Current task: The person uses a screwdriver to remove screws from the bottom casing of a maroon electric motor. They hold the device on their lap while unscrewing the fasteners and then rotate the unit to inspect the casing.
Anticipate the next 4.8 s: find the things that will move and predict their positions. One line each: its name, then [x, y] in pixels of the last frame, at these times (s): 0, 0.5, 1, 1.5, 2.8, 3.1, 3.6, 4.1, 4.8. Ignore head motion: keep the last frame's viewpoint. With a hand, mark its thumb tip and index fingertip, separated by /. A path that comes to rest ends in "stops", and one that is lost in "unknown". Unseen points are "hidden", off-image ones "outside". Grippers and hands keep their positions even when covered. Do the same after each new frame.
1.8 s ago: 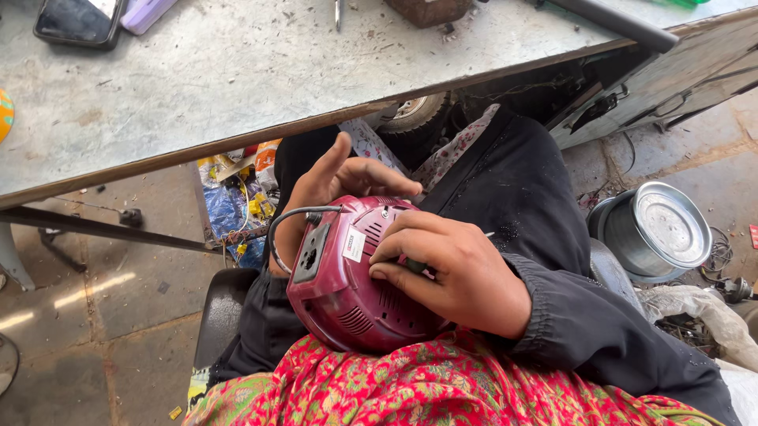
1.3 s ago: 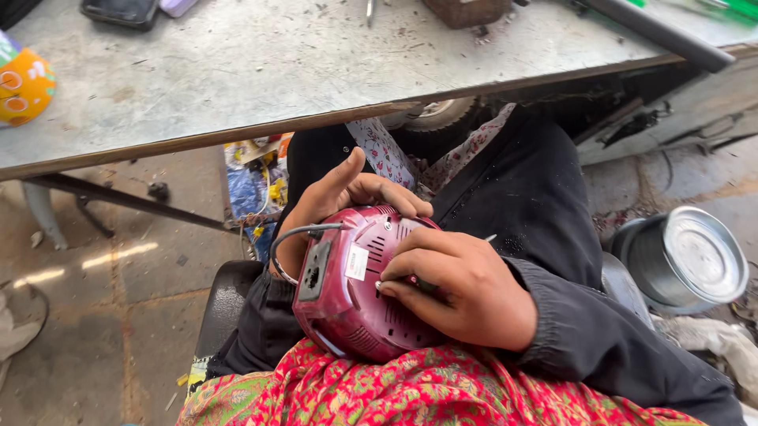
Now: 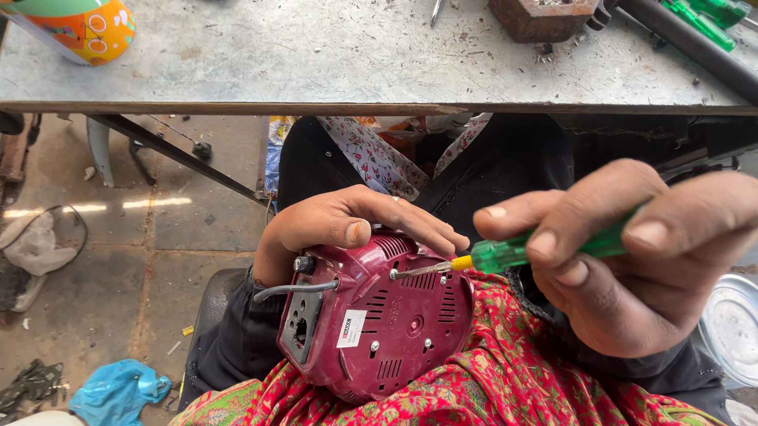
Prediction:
maroon electric motor casing: [377, 317] [370, 319] [367, 323] [364, 319] [357, 320] stops
green-handled screwdriver with yellow collar: [509, 253] [507, 284] [503, 251] [493, 269] [490, 256] [487, 257] [487, 254] [484, 259] [485, 239]
left hand: [356, 240]/[439, 256] [348, 226]/[434, 257] [348, 212]/[427, 257] [342, 207]/[417, 250] [328, 228]/[406, 270] [329, 229]/[407, 271] [331, 226]/[405, 269] [328, 224]/[403, 268] [327, 215]/[401, 262]
right hand: [569, 257]/[653, 215] [537, 335]/[585, 292] [562, 259]/[569, 205] [558, 287]/[578, 266] [554, 256]/[578, 222] [546, 259]/[569, 222] [546, 255]/[569, 217] [539, 263]/[564, 226] [537, 245]/[582, 176]

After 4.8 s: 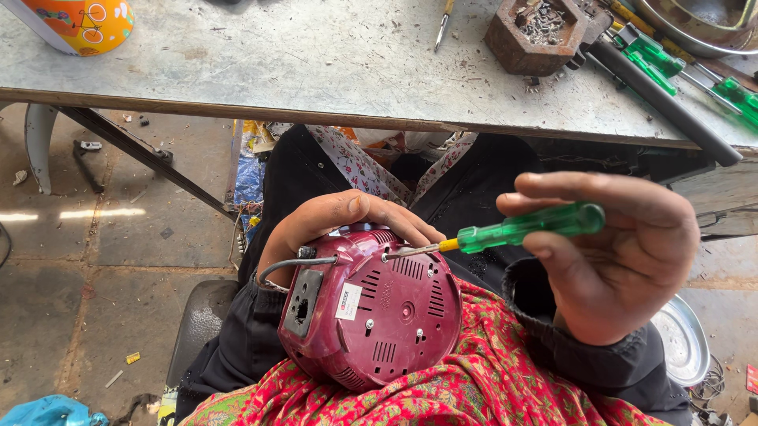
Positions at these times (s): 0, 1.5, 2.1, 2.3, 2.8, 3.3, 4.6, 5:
maroon electric motor casing: [370, 309] [383, 300] [378, 305] [376, 309] [383, 300] [379, 310] stops
green-handled screwdriver with yellow collar: [497, 234] [484, 243] [469, 232] [458, 232] [486, 216] [464, 239] [485, 235] [461, 253]
left hand: [352, 208]/[412, 258] [361, 187]/[424, 240] [340, 189]/[407, 232] [339, 199]/[409, 239] [356, 186]/[419, 227] [352, 191]/[418, 225] [358, 214]/[428, 232] [354, 208]/[428, 221]
right hand: [543, 240]/[583, 182] [525, 260]/[551, 236] [499, 248]/[516, 218] [498, 230]/[508, 203] [531, 226]/[559, 182] [463, 255]/[502, 209] [506, 242]/[531, 190] [465, 290]/[445, 270]

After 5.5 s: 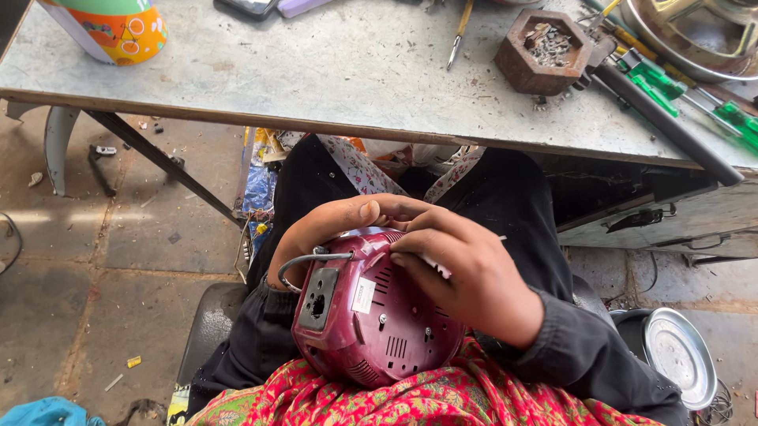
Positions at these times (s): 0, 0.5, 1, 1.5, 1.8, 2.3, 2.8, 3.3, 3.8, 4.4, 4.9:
maroon electric motor casing: [374, 308] [388, 308] [390, 315] [388, 313] [391, 314] [387, 316] [377, 311] [386, 317] [404, 307] [396, 309] [393, 311]
green-handled screwdriver with yellow collar: [441, 269] [513, 263] [530, 252] [517, 265] [522, 275] [530, 277] [503, 290] [524, 312] [568, 324] stops
left hand: [370, 203]/[434, 214] [343, 232]/[435, 232] [332, 245]/[421, 255] [346, 247]/[424, 256] [346, 247]/[424, 257] [360, 244]/[432, 258] [371, 251]/[443, 256] [366, 255]/[451, 256] [358, 223]/[414, 238] [320, 187]/[407, 279] [329, 190]/[414, 277]
right hand: [404, 261]/[399, 247] [576, 243]/[592, 234] [578, 233]/[605, 212] [561, 269]/[568, 248] [581, 285]/[564, 261] [572, 293]/[540, 258] [518, 312]/[501, 294] [580, 344]/[526, 301] [568, 349]/[525, 306] [579, 344]/[517, 295] [588, 347]/[511, 295]

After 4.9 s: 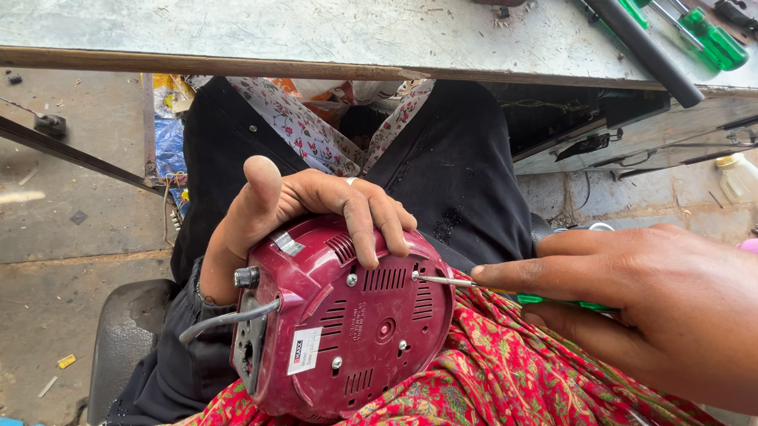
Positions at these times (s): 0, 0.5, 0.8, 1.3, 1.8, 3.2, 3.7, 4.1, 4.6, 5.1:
maroon electric motor casing: [343, 317] [336, 320] [324, 320] [325, 318] [319, 320] [320, 316] [313, 315] [310, 321] [300, 325] [295, 327]
green-handled screwdriver with yellow collar: [529, 298] [522, 280] [463, 279] [494, 280] [491, 281] [461, 338] [477, 356] [455, 340] [472, 336] [494, 333]
left hand: [238, 165]/[368, 263] [270, 180]/[379, 268] [272, 177]/[373, 263] [282, 171]/[369, 253] [287, 193]/[377, 266] [270, 153]/[364, 251] [281, 139]/[366, 244] [276, 145]/[360, 248] [277, 143]/[356, 249] [269, 149]/[351, 250]
right hand: [553, 321]/[474, 269] [518, 307]/[469, 274] [534, 319]/[462, 263] [536, 312]/[454, 264] [490, 308]/[461, 280] [531, 384]/[463, 327] [513, 371]/[451, 333] [524, 399]/[476, 323] [521, 374]/[493, 312] [545, 361]/[534, 316]

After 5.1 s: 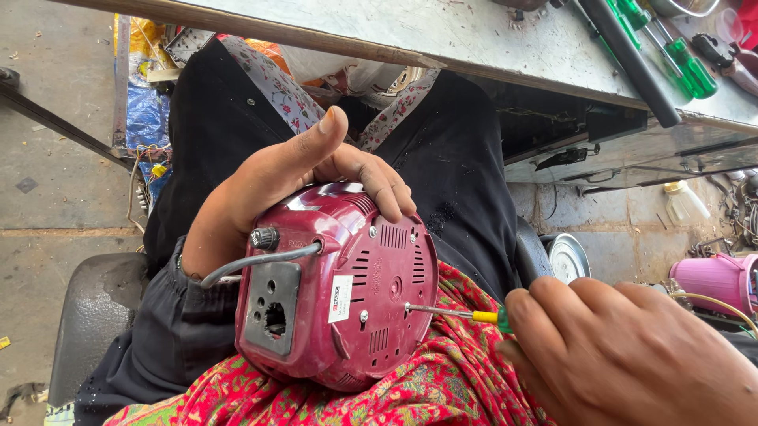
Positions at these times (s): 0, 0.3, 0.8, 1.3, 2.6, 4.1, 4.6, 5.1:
green-handled screwdriver with yellow collar: [497, 318] [501, 328] [497, 330] [498, 326] [519, 328] [515, 325] [503, 323] [482, 326]
right hand: [545, 346]/[537, 305] [556, 366]/[515, 312] [537, 350]/[536, 301] [534, 360]/[531, 309] [538, 364]/[529, 301] [539, 369]/[519, 309] [536, 367]/[498, 300] [540, 388]/[503, 319]

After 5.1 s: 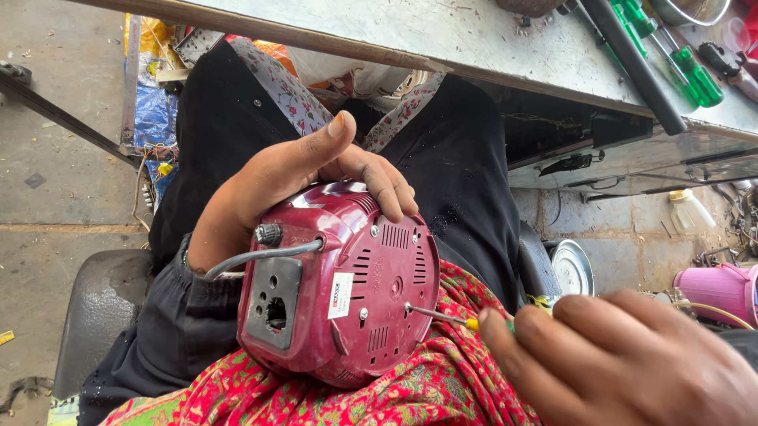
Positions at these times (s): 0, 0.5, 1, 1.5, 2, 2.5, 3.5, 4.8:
maroon electric motor casing: [339, 284] [339, 285] [340, 288] [340, 290] [342, 289] [346, 288] [351, 286] [340, 252]
green-handled screwdriver with yellow collar: [486, 325] [483, 330] [479, 335] [482, 328] [496, 332] [493, 332] [574, 325] [412, 321]
left hand: [343, 112]/[393, 222] [345, 106]/[395, 217] [346, 113]/[394, 223] [341, 120]/[392, 226] [347, 122]/[394, 227] [345, 123]/[390, 225] [343, 121]/[391, 221] [322, 105]/[365, 202]
right hand: [544, 388]/[506, 318] [549, 391]/[515, 319] [548, 390]/[508, 319] [532, 381]/[505, 323] [544, 379]/[500, 323] [550, 383]/[506, 322] [520, 363]/[502, 323] [424, 321]/[400, 295]

